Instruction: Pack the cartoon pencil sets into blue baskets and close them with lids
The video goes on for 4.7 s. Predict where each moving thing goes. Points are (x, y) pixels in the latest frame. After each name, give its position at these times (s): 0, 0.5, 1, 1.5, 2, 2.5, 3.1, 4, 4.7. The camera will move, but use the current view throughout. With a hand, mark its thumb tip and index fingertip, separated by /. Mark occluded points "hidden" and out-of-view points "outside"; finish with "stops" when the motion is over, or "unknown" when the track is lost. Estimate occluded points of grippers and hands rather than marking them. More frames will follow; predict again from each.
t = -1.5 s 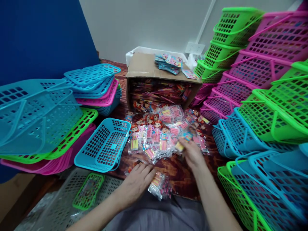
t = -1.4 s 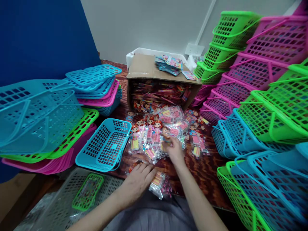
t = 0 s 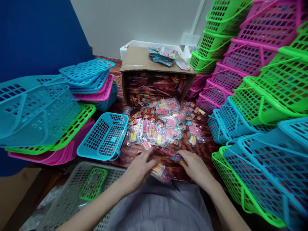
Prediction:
bundle of cartoon pencil sets: (157, 170) (156, 170) (159, 176) (162, 171) (158, 174) (152, 171) (153, 169) (156, 167) (161, 170)
cartoon pencil set packet: (174, 157) (166, 159) (162, 158) hidden hidden hidden hidden hidden hidden
cartoon pencil set packet: hidden hidden hidden hidden (147, 125) (155, 126) (160, 154) (163, 155) (165, 156)
left hand: (147, 168)/(157, 163) (151, 168)/(160, 164) (154, 174)/(160, 167) (155, 172)/(163, 162) (156, 172)/(162, 163) (146, 171)/(153, 163) (145, 171)/(154, 162) (142, 171)/(156, 160) (152, 174)/(163, 165)
right hand: (184, 160)/(177, 156) (174, 166)/(167, 148) (170, 163)/(168, 162) (170, 144)/(168, 148) (143, 127)/(155, 117) (160, 132)/(157, 127) (170, 156)/(167, 141) (174, 161)/(168, 160) (177, 169)/(169, 164)

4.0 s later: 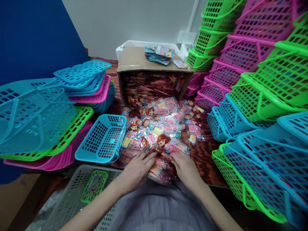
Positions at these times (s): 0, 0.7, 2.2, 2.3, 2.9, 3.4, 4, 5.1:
bundle of cartoon pencil sets: (157, 167) (162, 170) (167, 174) (168, 174) (168, 173) (170, 175) stops
cartoon pencil set packet: (164, 155) (166, 156) (168, 161) hidden hidden hidden hidden hidden
left hand: (143, 171)/(157, 160) (153, 174)/(164, 165) (157, 172)/(169, 164) (158, 170)/(173, 161) (163, 173)/(170, 164) (162, 176)/(172, 164) (162, 177)/(171, 165) (161, 177)/(176, 162)
right hand: (175, 161)/(168, 160) (178, 169)/(170, 164) (175, 165)/(170, 166) (174, 164)/(170, 166) (182, 153)/(180, 152) (182, 157)/(182, 158) (181, 158)/(179, 155) (181, 151)/(180, 149)

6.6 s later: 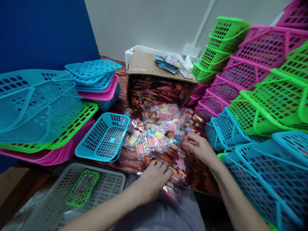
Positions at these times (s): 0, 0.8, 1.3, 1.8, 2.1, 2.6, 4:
bundle of cartoon pencil sets: (166, 180) (169, 179) (168, 181) (169, 179) (170, 178) (170, 178) (172, 168)
cartoon pencil set packet: (180, 162) (183, 163) (171, 160) (172, 160) (173, 162) hidden hidden
left hand: (162, 184)/(172, 171) (161, 184)/(173, 168) (162, 185)/(173, 169) (159, 188)/(172, 170) (158, 185)/(172, 171) (157, 185)/(172, 170) (170, 178)/(172, 161)
right hand: (185, 142)/(186, 143) (190, 161)/(187, 160) (175, 162)/(168, 155) (177, 158)/(172, 158) (177, 163)/(173, 160) (173, 169)/(170, 159) (196, 154)/(177, 151)

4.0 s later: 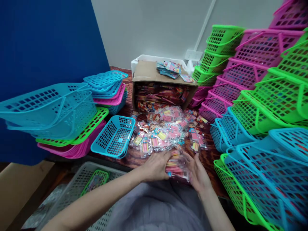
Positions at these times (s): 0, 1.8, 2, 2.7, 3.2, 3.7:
bundle of cartoon pencil sets: (174, 166) hidden (131, 132) stops
small blue plastic basket: (115, 137) (129, 133) stops
right hand: (197, 153)/(179, 150) (133, 148)/(142, 135) (130, 147)/(137, 135) (129, 144)/(130, 142) (129, 145)/(130, 144) (131, 144)/(132, 145)

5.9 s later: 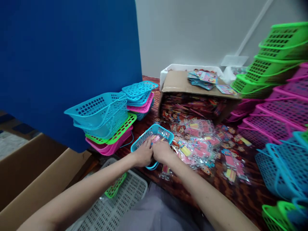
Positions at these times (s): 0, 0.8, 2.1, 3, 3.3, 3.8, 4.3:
bundle of cartoon pencil sets: (154, 143) (144, 138) (141, 140) stops
small blue plastic basket: (152, 145) (140, 138) stops
small stack of cartoon pencil sets: hidden (178, 167) (181, 174) (180, 181) (180, 179) (175, 179) (179, 184)
cartoon pencil set packet: hidden hidden (195, 143) (191, 167) (186, 177) hidden hidden
cartoon pencil set packet: hidden hidden hidden hidden (180, 159) (181, 161) (184, 180)
left hand: (151, 157)/(156, 146) (145, 144)/(145, 135) (175, 171)/(182, 167) (176, 177)/(176, 176) (175, 178)/(178, 177) (172, 177)/(170, 178) (171, 179)/(178, 176)

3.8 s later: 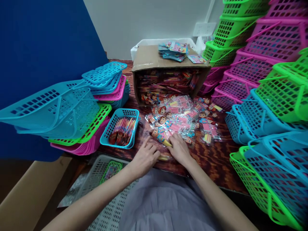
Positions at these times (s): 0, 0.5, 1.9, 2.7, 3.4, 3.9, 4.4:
small stack of cartoon pencil sets: (161, 156) (165, 159) (168, 164) (181, 171) (179, 171) (185, 179) (179, 180)
cartoon pencil set packet: (164, 139) (168, 154) hidden hidden hidden hidden hidden
cartoon pencil set packet: hidden hidden (184, 144) (190, 161) (186, 163) hidden hidden
left hand: (158, 156)/(156, 157) (158, 157)/(163, 153) (163, 165)/(164, 163) (170, 170)/(174, 173) (169, 171)/(174, 171) (179, 174)/(192, 167) (175, 178)/(180, 172)
right hand: (171, 145)/(169, 144) (171, 156)/(166, 156) (190, 150)/(181, 138) (201, 177)/(195, 157) (196, 173)/(191, 158) (197, 177)/(187, 167) (162, 140)/(170, 137)

